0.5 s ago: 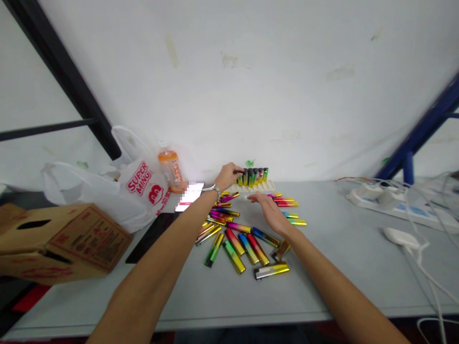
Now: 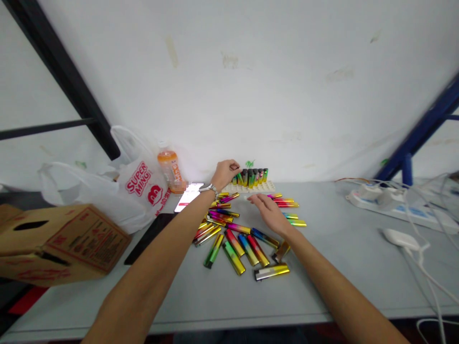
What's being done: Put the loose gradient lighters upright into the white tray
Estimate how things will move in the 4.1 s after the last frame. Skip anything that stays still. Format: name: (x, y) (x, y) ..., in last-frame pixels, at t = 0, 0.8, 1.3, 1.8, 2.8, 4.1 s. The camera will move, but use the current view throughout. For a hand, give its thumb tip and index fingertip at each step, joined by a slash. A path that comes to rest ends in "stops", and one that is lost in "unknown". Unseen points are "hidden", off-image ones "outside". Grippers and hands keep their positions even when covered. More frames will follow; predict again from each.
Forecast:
dark blue-gold gradient lighter: (265, 238) (265, 238) (265, 238) (265, 238) hidden (261, 215)
left hand: (242, 171)/(240, 170) (246, 177)/(248, 175) (240, 176)/(243, 174) (238, 177)/(243, 175) (239, 196)/(242, 198) (248, 234)/(254, 222)
right hand: (253, 197)/(248, 201) (248, 184)/(247, 186) (253, 206)/(253, 210) (257, 220)/(257, 221) (245, 192)/(248, 205) (254, 209)/(251, 208)

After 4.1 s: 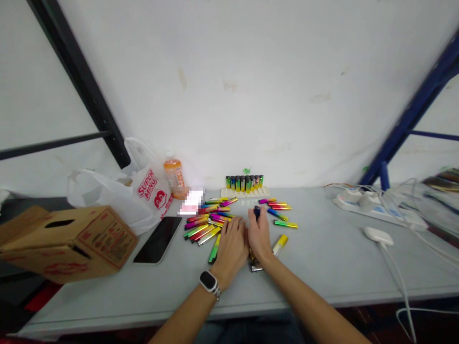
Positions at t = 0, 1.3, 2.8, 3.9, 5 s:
dark blue-gold gradient lighter: (257, 214) (232, 181) (243, 185) (244, 184) (238, 183)
amber-gold lighter: (279, 245) (279, 245) (279, 245) (274, 227) (241, 200)
left hand: (246, 232)/(251, 222) (236, 179)/(232, 178) (245, 182)/(246, 181) (244, 184)/(247, 182) (232, 201)/(233, 203)
right hand: (251, 209)/(249, 209) (257, 198)/(258, 189) (265, 215)/(264, 217) (262, 219)/(266, 218) (241, 188)/(239, 193)

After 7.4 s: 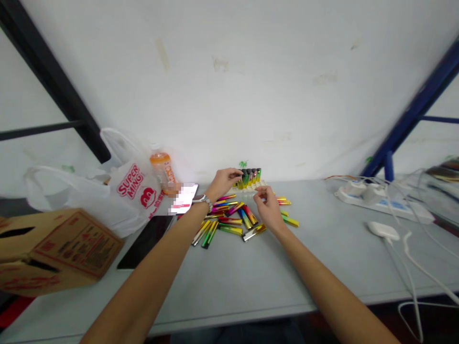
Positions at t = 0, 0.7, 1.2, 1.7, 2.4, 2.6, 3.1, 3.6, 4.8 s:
red-gold gradient lighter: (250, 215) (250, 215) (248, 213) (245, 193) (251, 207) (250, 207) (250, 207) (249, 200) (245, 180)
left hand: (242, 178)/(244, 175) (234, 185)/(245, 178) (225, 201)/(231, 193) (229, 200)/(233, 198) (234, 204)/(239, 203) stops
right hand: (255, 195)/(256, 191) (254, 200)/(252, 197) (247, 213)/(254, 216) (241, 194)/(243, 192) (253, 190)/(248, 210) (256, 188)/(249, 211) (252, 195)/(249, 211) (242, 194)/(244, 197) (248, 186)/(244, 173)

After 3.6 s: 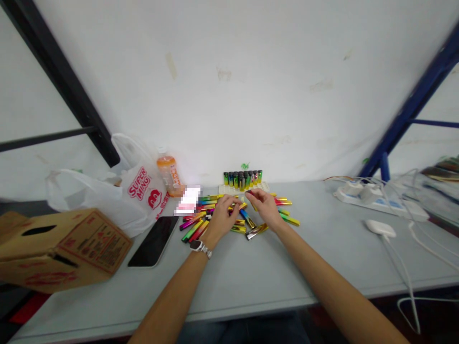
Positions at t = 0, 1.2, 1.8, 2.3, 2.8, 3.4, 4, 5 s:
red-gold gradient lighter: (252, 199) (247, 181) stops
silver-gold gradient lighter: (256, 232) (256, 232) (255, 229) (250, 205) (242, 209) (250, 204) stops
left hand: (238, 204)/(243, 205) (238, 205)/(242, 205) (235, 210)/(234, 208) (236, 203)/(239, 204) (240, 198)/(241, 194) (244, 205)/(243, 196) (241, 204)/(241, 199) (243, 206)/(245, 203)
right hand: (246, 194)/(247, 196) (250, 186)/(246, 174) (263, 233)/(259, 229) (256, 209)/(256, 213) (238, 201)/(238, 216) (249, 192)/(249, 210) stops

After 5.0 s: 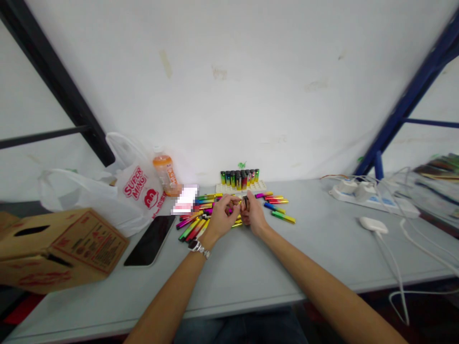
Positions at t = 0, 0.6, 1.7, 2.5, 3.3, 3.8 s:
silver-gold gradient lighter: (247, 204) (242, 206) (262, 174) stops
magenta-gold gradient lighter: (263, 195) (263, 195) (263, 195) (264, 192) (247, 187) (233, 202)
left hand: (239, 205)/(241, 202) (236, 203)/(238, 198) (258, 197)/(258, 200) (259, 195)/(260, 193) (248, 185)/(247, 187) (234, 189)/(239, 210)
right hand: (247, 191)/(245, 209) (237, 197)/(238, 201) (262, 172)/(261, 171) (262, 171)/(258, 171) (255, 183)/(250, 187) (246, 194)/(237, 205)

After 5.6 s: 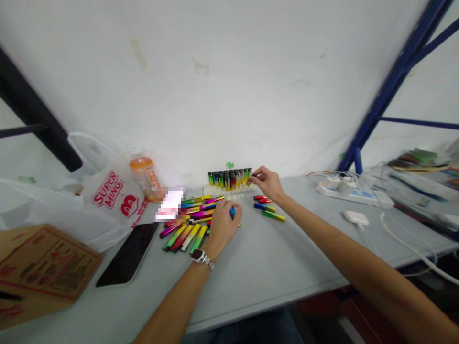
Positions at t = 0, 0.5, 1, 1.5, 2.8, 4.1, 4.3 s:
blue-gold gradient lighter: (234, 214) (234, 215) (236, 213) (238, 204) (223, 207) (248, 178) (246, 178)
left hand: (240, 207)/(239, 209) (241, 217)/(234, 214) (240, 216)/(232, 217) (238, 207)/(235, 209) (232, 199)/(229, 215) (238, 204)/(235, 198) (240, 207)/(238, 203)
right hand: (250, 178)/(253, 176) (247, 174)/(246, 174) (247, 173)/(245, 173) (244, 182)/(242, 175) (234, 200)/(235, 211) (248, 178)/(246, 176) (245, 176)/(242, 174)

